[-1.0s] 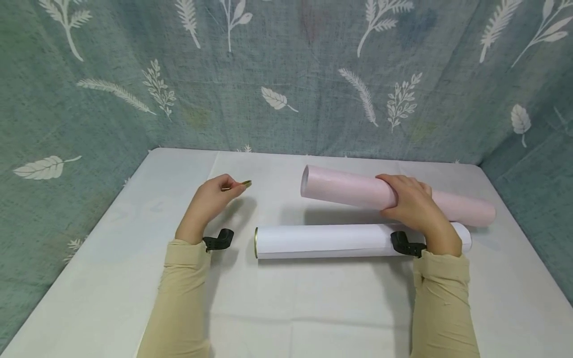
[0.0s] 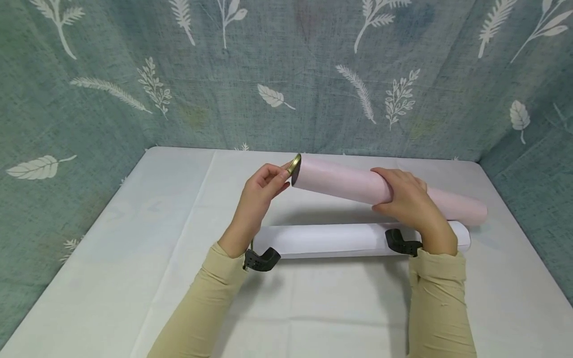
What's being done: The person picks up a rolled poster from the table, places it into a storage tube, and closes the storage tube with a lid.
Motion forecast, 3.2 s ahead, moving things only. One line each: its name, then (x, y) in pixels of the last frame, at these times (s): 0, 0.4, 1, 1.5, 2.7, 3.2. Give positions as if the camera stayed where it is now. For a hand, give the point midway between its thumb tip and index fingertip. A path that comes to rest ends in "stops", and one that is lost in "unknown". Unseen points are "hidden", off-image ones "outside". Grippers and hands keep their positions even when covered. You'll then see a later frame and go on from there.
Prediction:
pink storage tube: (390, 192) (391, 190) (387, 194) (387, 196) (368, 193) (342, 188)
gold metal lid: (293, 165) (297, 166) (294, 172) (292, 179) (272, 180) (250, 180)
left hand: (276, 176) (284, 179) (283, 189) (283, 196) (263, 186) (243, 182)

